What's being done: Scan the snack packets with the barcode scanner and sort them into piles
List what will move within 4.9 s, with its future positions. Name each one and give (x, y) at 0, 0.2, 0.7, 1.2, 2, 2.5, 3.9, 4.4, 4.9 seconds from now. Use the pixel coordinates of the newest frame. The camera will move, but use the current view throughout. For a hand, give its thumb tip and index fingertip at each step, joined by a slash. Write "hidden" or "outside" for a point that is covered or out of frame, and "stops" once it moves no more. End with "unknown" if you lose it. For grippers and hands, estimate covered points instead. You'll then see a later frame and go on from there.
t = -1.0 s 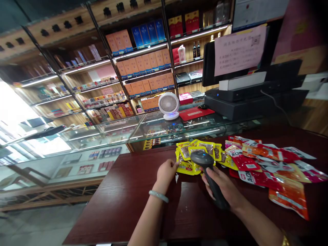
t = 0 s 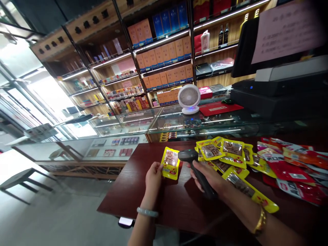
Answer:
black barcode scanner: (196, 170) (195, 172) (228, 173) (245, 182) (228, 186) (226, 194) (265, 205) (244, 187) (249, 198)
yellow snack packet: (171, 163) (162, 159) stops
yellow snack packet: hidden hidden (207, 160) (210, 161) (201, 154) (162, 163) (171, 156) stops
yellow snack packet: (210, 150) (210, 150) (210, 150) (210, 150) (210, 150) (210, 150) (213, 152) (204, 160) (170, 156)
left hand: (162, 165)/(161, 169) (154, 161)/(153, 165) (185, 153)/(182, 158) (204, 153)/(201, 156) (194, 154)/(192, 158) (160, 160)/(156, 164) (206, 157)/(198, 160) (196, 164)/(188, 165) (166, 162)/(159, 165)
right hand: (194, 161)/(191, 168) (193, 163)/(191, 170) (225, 164)/(221, 170) (242, 170)/(235, 176) (224, 178)/(219, 182) (220, 187)/(220, 194) (261, 196)/(253, 200) (240, 177)/(236, 184) (244, 188)/(239, 194)

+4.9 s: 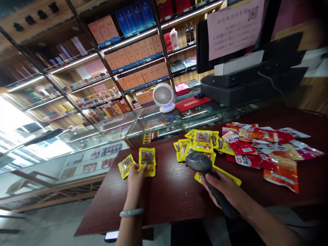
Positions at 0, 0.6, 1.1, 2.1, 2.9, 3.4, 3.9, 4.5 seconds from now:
black barcode scanner: (209, 179) (227, 182) (215, 177) (217, 182) (247, 201) (222, 212) (199, 194) (205, 183)
yellow snack packet: (147, 159) (141, 172) stops
yellow snack packet: hidden (195, 155) (184, 160) hidden (142, 160) stops
yellow snack packet: (201, 177) (201, 177) (201, 177) (201, 177) (205, 184) (184, 172) (140, 167) (139, 169)
left hand: (146, 164)/(140, 169) (186, 154)/(182, 154) (176, 158)/(174, 161) unknown
right hand: (204, 172)/(204, 178) (224, 175)/(222, 182) (210, 170)/(211, 175) (212, 176)/(216, 184) (243, 198)/(242, 203) (218, 213)/(218, 220) (194, 193)/(195, 197) (201, 174)/(199, 180)

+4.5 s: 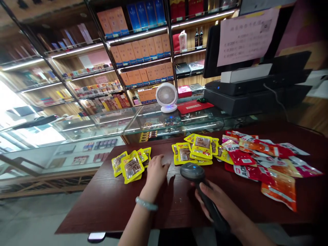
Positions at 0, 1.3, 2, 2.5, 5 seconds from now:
black barcode scanner: (202, 191) (190, 155) (191, 156) (192, 163) (190, 178)
yellow snack packet: (202, 146) (164, 151) (167, 151) (146, 153) (156, 154)
yellow snack packet: (183, 153) (183, 153) (183, 153) (183, 153) (172, 165)
left hand: (168, 161)/(164, 156) (157, 152)/(157, 154) (158, 153)/(158, 155) (142, 156)/(142, 151) (166, 164)/(163, 161)
right hand: (199, 182)/(195, 186) (184, 148)/(186, 155) (187, 150)/(188, 157) (185, 156)/(187, 163) (185, 173)/(186, 181)

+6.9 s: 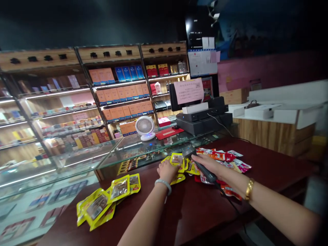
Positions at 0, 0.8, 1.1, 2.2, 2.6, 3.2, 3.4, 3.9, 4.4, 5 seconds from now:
black barcode scanner: (200, 165) (180, 163) (182, 160) (183, 160) (184, 160) (177, 167) (177, 171) (181, 164) (182, 163) (180, 166)
yellow snack packet: (177, 161) (155, 162) (142, 168) stops
yellow snack packet: hidden (170, 166) (170, 166) (170, 166) (172, 164) (157, 160) (155, 163) (140, 176) stops
yellow snack packet: hidden (174, 171) (174, 171) (174, 171) (174, 171) (174, 171) (174, 171) (174, 171) (171, 170) (163, 172)
left hand: (179, 165)/(170, 164) (154, 170)/(149, 168) (137, 175)/(135, 171) (164, 157)/(160, 160) (169, 160)/(165, 160) (143, 162)/(142, 164) (142, 165)/(141, 166) (123, 168)/(115, 168) (164, 170)/(162, 171) (152, 166)/(153, 168)
right hand: (190, 155)/(195, 161) (175, 156)/(176, 164) (177, 154)/(179, 163) (177, 152)/(178, 158) (176, 153)/(178, 158) (171, 163)/(176, 168) (170, 167)/(175, 172) (175, 159)/(178, 166) (175, 159)/(179, 166) (174, 162)/(178, 169)

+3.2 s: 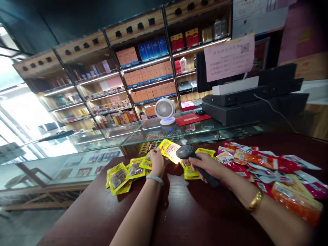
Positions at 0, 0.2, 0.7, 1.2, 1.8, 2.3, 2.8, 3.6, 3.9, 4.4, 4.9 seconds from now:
black barcode scanner: (195, 163) (194, 167) (201, 160) (203, 159) (199, 162) (198, 163) (202, 159) (202, 160) (202, 160) (204, 158) (204, 157)
yellow snack packet: (170, 150) (167, 153) (147, 168) stops
yellow snack packet: (191, 166) (191, 166) (191, 166) (187, 162) (177, 163) (172, 163) (152, 159) stops
yellow snack packet: (192, 174) (192, 174) (192, 174) (192, 174) (192, 174) (192, 174) (192, 174) (175, 158) (176, 158) (165, 160) (165, 160)
left hand: (158, 148)/(158, 149) (157, 150)/(157, 151) (138, 150)/(132, 149) (180, 159)/(177, 159) (168, 153)/(168, 155) (164, 151)/(164, 153) (178, 155)/(173, 153) (176, 159)/(169, 154) (174, 160)/(169, 155) (153, 154)/(144, 144) (191, 162)/(184, 162)
right hand: (188, 157)/(193, 164) (186, 162)/(191, 168) (193, 153)/(197, 161) (194, 152)/(198, 161) (192, 156)/(196, 164) (192, 156)/(191, 167) (196, 150)/(195, 161) (195, 152)/(196, 161) stops

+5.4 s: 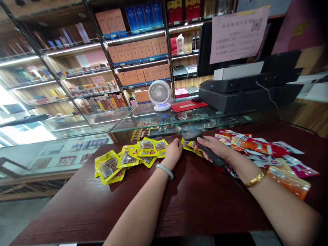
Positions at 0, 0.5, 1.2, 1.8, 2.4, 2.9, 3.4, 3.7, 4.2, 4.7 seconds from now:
black barcode scanner: (203, 146) (203, 145) (206, 144) (219, 141) (207, 146) (210, 143) (212, 144) (211, 144) (209, 144) (203, 142)
yellow snack packet: (191, 146) (183, 144) (163, 150) (155, 151) (155, 151) (155, 151) (155, 151) (155, 151) (155, 151) hidden
yellow snack packet: hidden hidden (197, 144) (203, 143) (184, 140) (165, 143) (168, 143) stops
yellow snack packet: hidden hidden hidden (214, 148) (214, 148) (214, 148) (214, 148) (195, 144) (191, 145) (152, 144)
left hand: (180, 144)/(180, 146) (172, 143)/(171, 144) (161, 136)/(156, 131) (193, 143)/(191, 146) (174, 139)/(175, 143) (153, 132)/(150, 132) (196, 147)/(191, 147) (176, 138)/(176, 141) (174, 139)/(174, 140) (146, 133)/(147, 136)
right hand: (196, 138)/(196, 146) (197, 138)/(197, 146) (199, 136)/(199, 144) (208, 129)/(209, 140) (199, 139)/(201, 148) (202, 136)/(205, 147) (204, 135)/(205, 145) (203, 134)/(206, 146) (203, 135)/(204, 146) (196, 134)/(194, 143)

